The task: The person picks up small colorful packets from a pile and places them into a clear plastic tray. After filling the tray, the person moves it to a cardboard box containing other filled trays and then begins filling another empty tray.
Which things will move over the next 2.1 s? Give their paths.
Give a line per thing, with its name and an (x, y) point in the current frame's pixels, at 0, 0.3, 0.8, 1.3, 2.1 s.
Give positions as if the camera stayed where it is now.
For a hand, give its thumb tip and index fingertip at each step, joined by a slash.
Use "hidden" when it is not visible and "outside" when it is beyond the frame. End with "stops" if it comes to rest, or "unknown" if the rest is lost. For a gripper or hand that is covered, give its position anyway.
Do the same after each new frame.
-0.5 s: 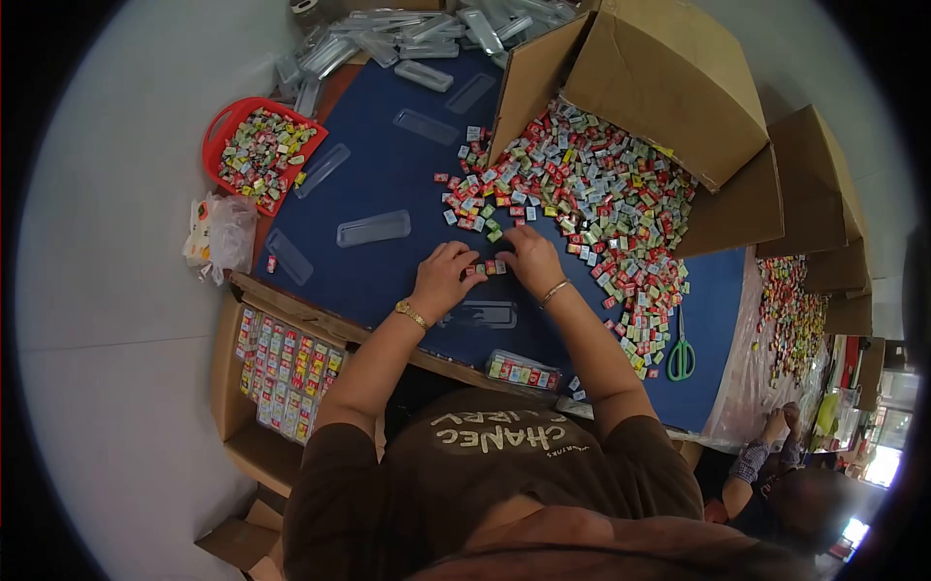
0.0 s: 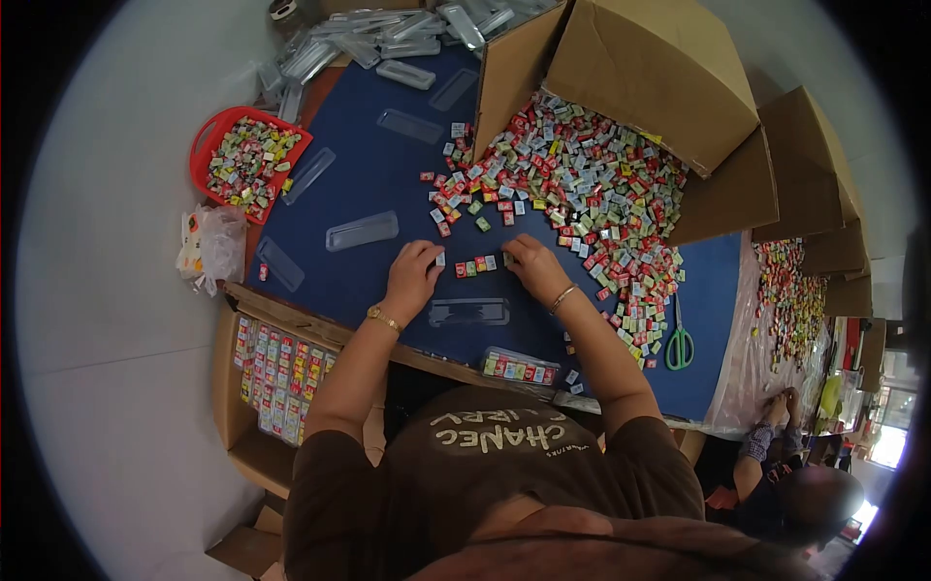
row of small colorful packets: (476, 266) (476, 266) (482, 265) (473, 308) (501, 352)
clear plastic tray: (468, 312) (468, 312) (468, 312) (470, 311) (502, 355)
small pale blue packet: (439, 260) (450, 271) hidden hidden (473, 353)
left hand: (441, 267)/(443, 249) (450, 282)/(450, 262) (462, 283)/(467, 256) (451, 320)/(459, 303) (475, 370)/(480, 336)
right hand: (510, 263)/(504, 247) (509, 233)/(507, 217) (510, 274)/(507, 256) (496, 318)/(489, 302) (537, 365)/(538, 350)

